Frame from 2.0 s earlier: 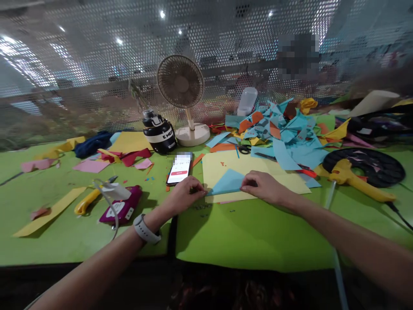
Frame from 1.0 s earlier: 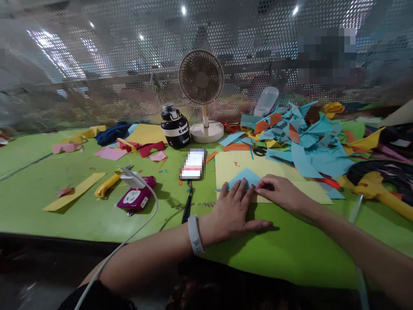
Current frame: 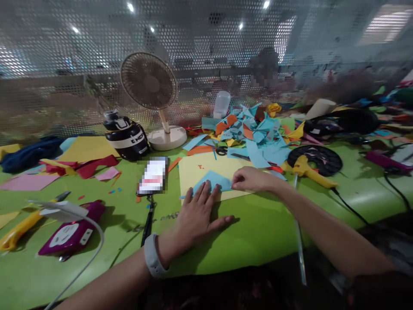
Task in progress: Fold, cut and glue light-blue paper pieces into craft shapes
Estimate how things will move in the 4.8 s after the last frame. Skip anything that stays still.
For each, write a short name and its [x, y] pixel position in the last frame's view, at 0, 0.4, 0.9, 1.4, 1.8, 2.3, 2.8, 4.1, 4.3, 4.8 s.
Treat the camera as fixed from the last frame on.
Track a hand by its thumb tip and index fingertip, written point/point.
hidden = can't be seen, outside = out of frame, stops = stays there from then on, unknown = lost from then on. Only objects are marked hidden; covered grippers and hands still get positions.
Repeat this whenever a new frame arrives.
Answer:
left hand: [230, 220]/[220, 187] [230, 220]/[221, 188] [231, 221]/[222, 189] [229, 219]/[220, 190] [229, 219]/[220, 189] [221, 225]/[210, 189] [212, 227]/[207, 191] [201, 195]/[205, 191] [203, 194]/[206, 191] [205, 192]/[207, 195]
right hand: [234, 188]/[234, 190] [243, 187]/[241, 190] [247, 184]/[248, 185] [216, 214]/[217, 187] [218, 214]/[221, 187] [230, 215]/[232, 187] [211, 206]/[214, 180] [225, 192]/[226, 190] [226, 188]/[230, 189] [229, 179]/[226, 181]

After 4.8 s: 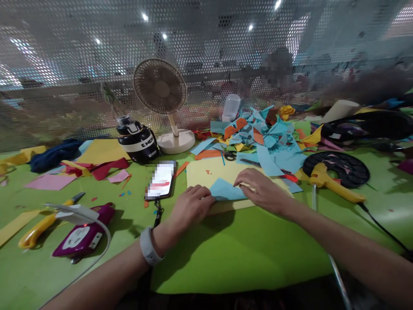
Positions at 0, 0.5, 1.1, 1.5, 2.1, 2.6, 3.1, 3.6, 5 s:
left hand: [212, 201]/[214, 203] [211, 201]/[215, 205] [211, 201]/[215, 202] [213, 198]/[207, 201] [206, 194]/[193, 202] [237, 233]/[225, 195] [235, 233]/[228, 196] [235, 233]/[229, 196] [217, 240]/[208, 197]
right hand: [238, 188]/[235, 189] [229, 203]/[232, 201] [228, 199]/[232, 200] [230, 196]/[235, 197] [232, 195]/[236, 197] [231, 195]/[235, 197] [245, 192]/[250, 195] [230, 225]/[224, 195] [234, 202]/[236, 191]

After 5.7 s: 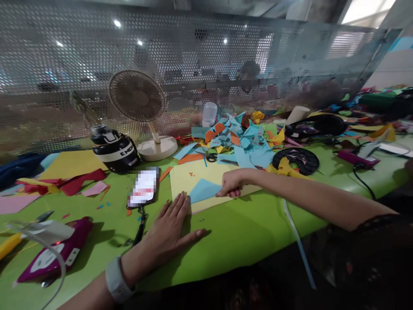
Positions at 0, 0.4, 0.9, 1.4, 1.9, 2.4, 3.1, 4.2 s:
light-blue folded paper triangle: [204, 190] [205, 190] [201, 191] [207, 186] [202, 190] [203, 168] [207, 193] [202, 200]
left hand: [199, 234]/[192, 196] [199, 233]/[192, 195] [191, 219]/[185, 199] [216, 200]/[203, 207] [181, 202]/[160, 215] [199, 175]/[194, 189] [206, 182]/[207, 186] [202, 184]/[203, 189]
right hand: [213, 202]/[230, 196] [228, 190]/[243, 187] [211, 200]/[227, 195] [211, 198]/[227, 195] [214, 196]/[224, 193] [209, 179]/[217, 180] [206, 169]/[207, 169] [210, 177]/[210, 174]

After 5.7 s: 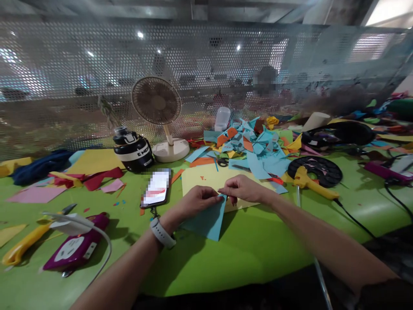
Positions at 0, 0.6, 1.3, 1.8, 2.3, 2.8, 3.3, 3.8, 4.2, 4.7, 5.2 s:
light-blue folded paper triangle: [209, 219] [223, 194] [219, 207] [228, 212] [220, 213] [233, 187] [220, 194] [218, 193] [218, 201] [217, 194] [216, 185]
left hand: [224, 199]/[217, 206] [205, 196]/[199, 200] [214, 198]/[210, 206] [211, 208]/[208, 215] [201, 209]/[195, 216] [230, 204]/[224, 211] [217, 189]/[211, 200] [217, 191]/[209, 200] [218, 193]/[210, 201] [213, 191]/[208, 200] [214, 191]/[217, 188]
right hand: [218, 194]/[228, 200] [235, 172]/[245, 181] [229, 181]/[241, 190] [232, 198]/[230, 199] [254, 183]/[256, 186] [231, 184]/[234, 187] [225, 178]/[222, 177] [228, 194]/[220, 192] [224, 200]/[215, 202] [223, 202]/[213, 204] [217, 193]/[215, 185]

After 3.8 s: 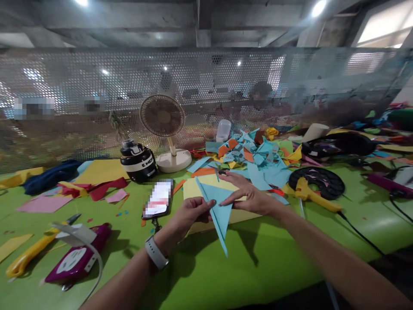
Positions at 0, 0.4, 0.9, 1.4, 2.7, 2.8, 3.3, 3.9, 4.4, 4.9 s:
light-blue folded paper triangle: [218, 205] [218, 212] [217, 206] [217, 197] [215, 199] [215, 199] [216, 201] [212, 193] [214, 195] [212, 197]
left hand: [217, 202]/[210, 212] [218, 205]/[211, 213] [213, 202]/[208, 212] [214, 203]/[218, 199] [211, 199]/[209, 201] [211, 199]/[210, 201] [217, 203]/[218, 204] [206, 195]/[207, 194] [207, 196]/[206, 196] [219, 206]/[215, 199]
right hand: [228, 206]/[220, 204] [224, 212]/[216, 214] [223, 214]/[213, 216] [217, 204]/[216, 196] [214, 210]/[216, 207] [215, 209]/[217, 204] [216, 210]/[216, 205] [219, 192]/[224, 183] [217, 194]/[222, 198] [216, 195]/[222, 202]

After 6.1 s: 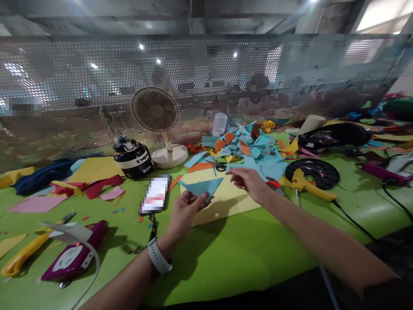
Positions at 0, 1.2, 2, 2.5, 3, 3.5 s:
light-blue folded paper triangle: [204, 188] [211, 189] [206, 187] [213, 197] [212, 192] [214, 192]
left hand: [211, 194]/[205, 191] [216, 200]/[205, 189] [211, 197]/[201, 187] [205, 196]/[207, 184] [207, 192]/[201, 201] [205, 191]/[197, 204]
right hand: [227, 170]/[226, 179] [217, 199]/[220, 198] [229, 180]/[233, 185] [217, 199]/[227, 199] [219, 176]/[225, 184] [223, 159]/[225, 163]

